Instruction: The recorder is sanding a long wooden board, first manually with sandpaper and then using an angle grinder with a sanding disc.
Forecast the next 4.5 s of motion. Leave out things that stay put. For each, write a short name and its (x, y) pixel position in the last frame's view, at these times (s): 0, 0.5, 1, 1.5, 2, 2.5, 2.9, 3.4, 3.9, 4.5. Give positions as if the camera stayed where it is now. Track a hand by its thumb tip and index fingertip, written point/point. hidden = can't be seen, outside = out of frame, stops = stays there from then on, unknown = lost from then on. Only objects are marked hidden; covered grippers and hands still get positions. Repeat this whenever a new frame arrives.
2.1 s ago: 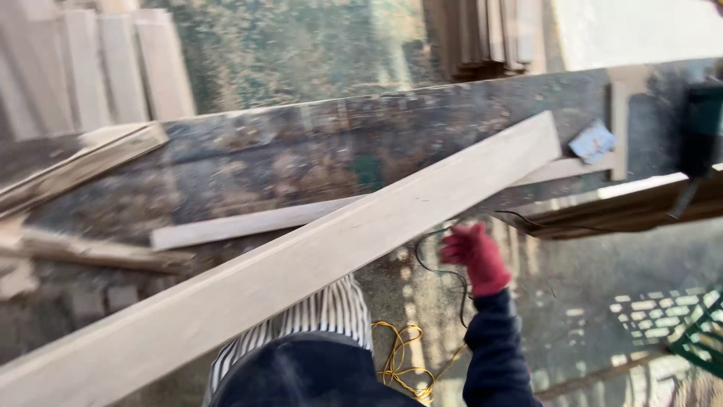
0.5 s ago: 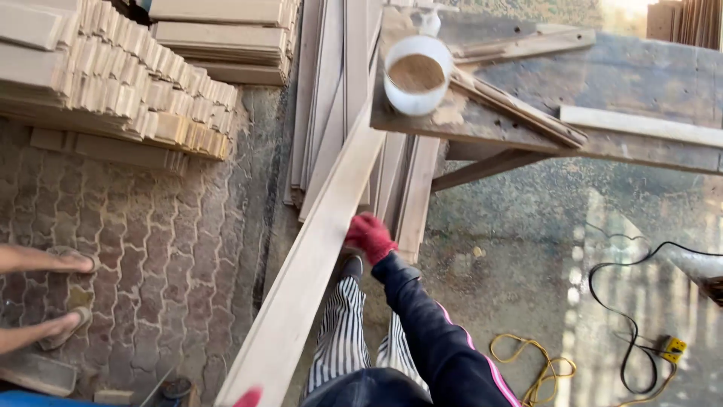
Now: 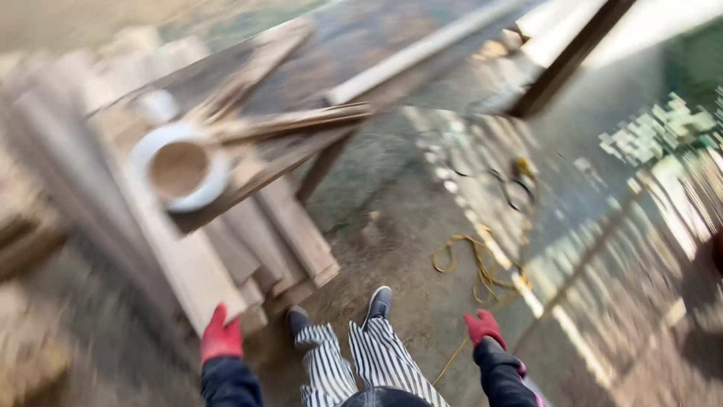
left hand: (221, 310)/(222, 304) (316, 291)/(319, 291) (450, 193)/(445, 189) (633, 15)/(616, 1) outside outside outside outside outside outside
right hand: (463, 316)/(476, 312) (444, 331)/(445, 337) (537, 258)/(533, 256) (656, 88)/(649, 92) (677, 12)/(686, 0) (654, 4)/outside outside outside outside outside

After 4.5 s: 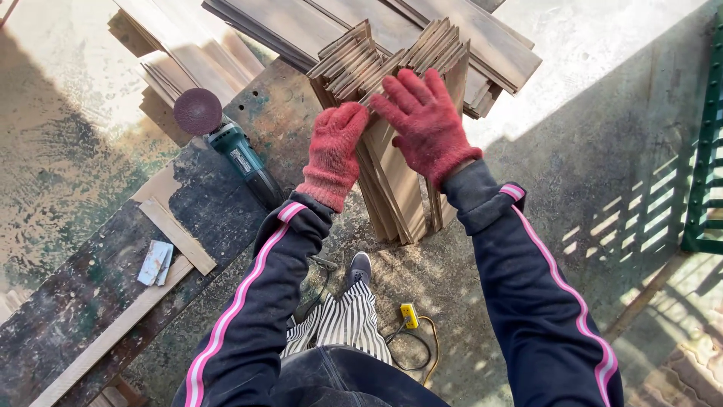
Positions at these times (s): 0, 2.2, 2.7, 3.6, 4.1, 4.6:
long pale wooden board: (398, 175) outside (199, 346) (163, 359) (161, 362) (161, 351)
small pale blue sandpaper piece: (156, 263) (156, 263) (156, 263) (156, 263) (210, 260) (201, 259)
left hand: (354, 139)/(369, 110) outside (201, 370)/(210, 362) (197, 373)/(169, 345) (192, 366)/(171, 320) (189, 361)/(169, 317)

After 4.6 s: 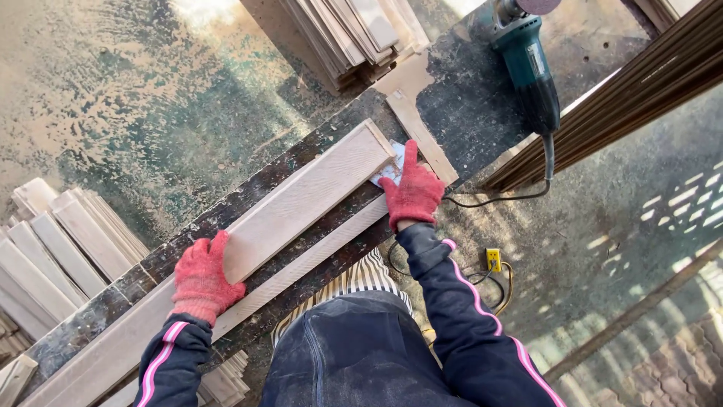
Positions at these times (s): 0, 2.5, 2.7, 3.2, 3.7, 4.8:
long pale wooden board: (203, 271) (195, 289) stops
small pale blue sandpaper piece: (391, 165) (438, 126) stops
teal angle grinder with sanding disc: (528, 62) (475, 61) (482, 53) (493, 112) (320, 360) (259, 398)
left hand: (239, 287)/(223, 234) (150, 368)/(117, 385) (196, 371)/(166, 381) (247, 308)/(227, 290) (311, 365)/(319, 333) (228, 393)/(245, 382)
right hand: (382, 180)/(415, 144) (463, 103)/(488, 79) (468, 85)/(499, 59) (488, 134)/(476, 115) (379, 352)/(325, 348) outside/(278, 366)

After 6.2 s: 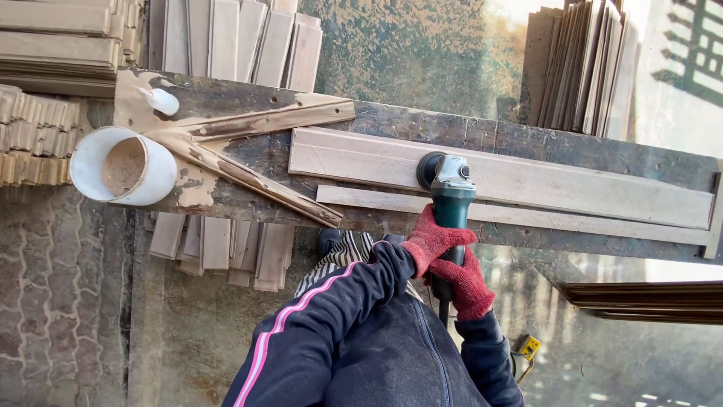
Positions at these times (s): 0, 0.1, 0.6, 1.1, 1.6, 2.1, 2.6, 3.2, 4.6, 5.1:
teal angle grinder with sanding disc: (451, 207) (449, 206) (444, 207) (440, 208) (426, 203) (410, 198) (393, 194) (373, 193) (373, 192) (419, 198)
left hand: (470, 236)/(445, 213) (469, 232)/(444, 212) (466, 232)/(442, 212) (463, 233)/(439, 213) (451, 225)/(429, 209) (437, 219)/(416, 204) (420, 213)/(400, 199) (400, 209)/(382, 196) (399, 203)/(382, 193) (445, 216)/(426, 201)
right hand: (426, 266)/(439, 253) (430, 265)/(442, 253) (427, 266)/(439, 253) (422, 267)/(434, 255) (413, 266)/(424, 251) (401, 260)/(412, 245) (387, 255)/(397, 242) (368, 253)/(380, 238) (368, 248)/(380, 237) (407, 250)/(418, 243)

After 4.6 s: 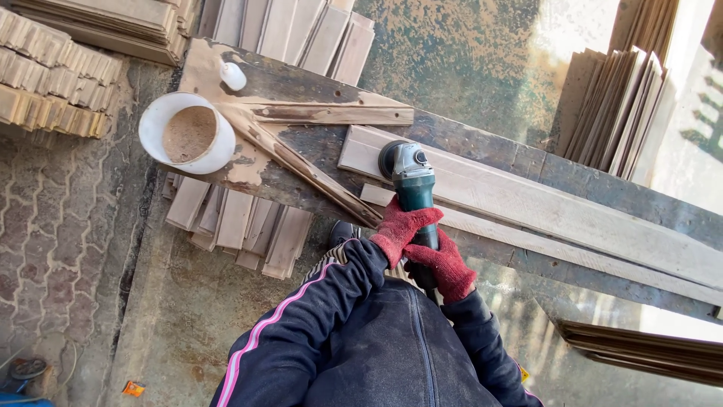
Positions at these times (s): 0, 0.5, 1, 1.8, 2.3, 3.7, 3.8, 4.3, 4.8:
teal angle grinder with sanding disc: (416, 194) (460, 210) (504, 226) (509, 232) (469, 211) (418, 193) (438, 201) (441, 207) (489, 218)
left hand: (440, 211)/(421, 198) (484, 233)/(463, 215) (527, 254)/(503, 232) (518, 265)/(503, 247) (486, 242)/(468, 225) (437, 219)/(423, 208) (454, 228)/(439, 214) (456, 235)/(441, 220) (495, 247)/(479, 232)
right hand: (405, 248)/(415, 240) (442, 258)/(451, 253) (477, 274)/(487, 270) (479, 275)/(488, 270) (444, 261)/(455, 254) (408, 245)/(417, 239) (418, 253)/(429, 246) (425, 257)/(433, 252) (453, 259)/(462, 258)

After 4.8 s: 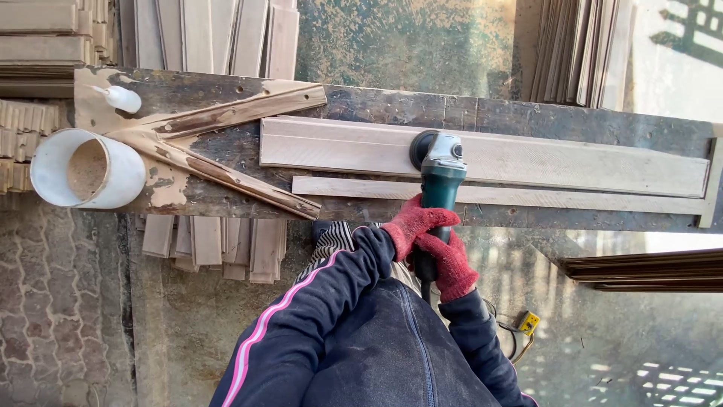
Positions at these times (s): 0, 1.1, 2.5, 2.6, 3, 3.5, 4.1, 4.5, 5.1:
teal angle grinder with sanding disc: (441, 188) (449, 196) (421, 187) (414, 186) (360, 180) (331, 179) (403, 187) (359, 186) (423, 186)
left hand: (454, 215)/(440, 202) (461, 222)/(448, 208) (439, 210)/(427, 198) (432, 211)/(420, 198) (382, 201)/(372, 191) (355, 196)/(345, 188) (420, 212)/(409, 199) (382, 204)/(371, 196) (440, 212)/(428, 199)
right hand: (408, 239)/(420, 235) (419, 248)/(430, 242) (402, 240)/(414, 237) (393, 241)/(405, 237) (349, 237)/(363, 229) (328, 237)/(342, 228) (376, 244)/(389, 238) (358, 244)/(370, 234) (396, 241)/(408, 239)

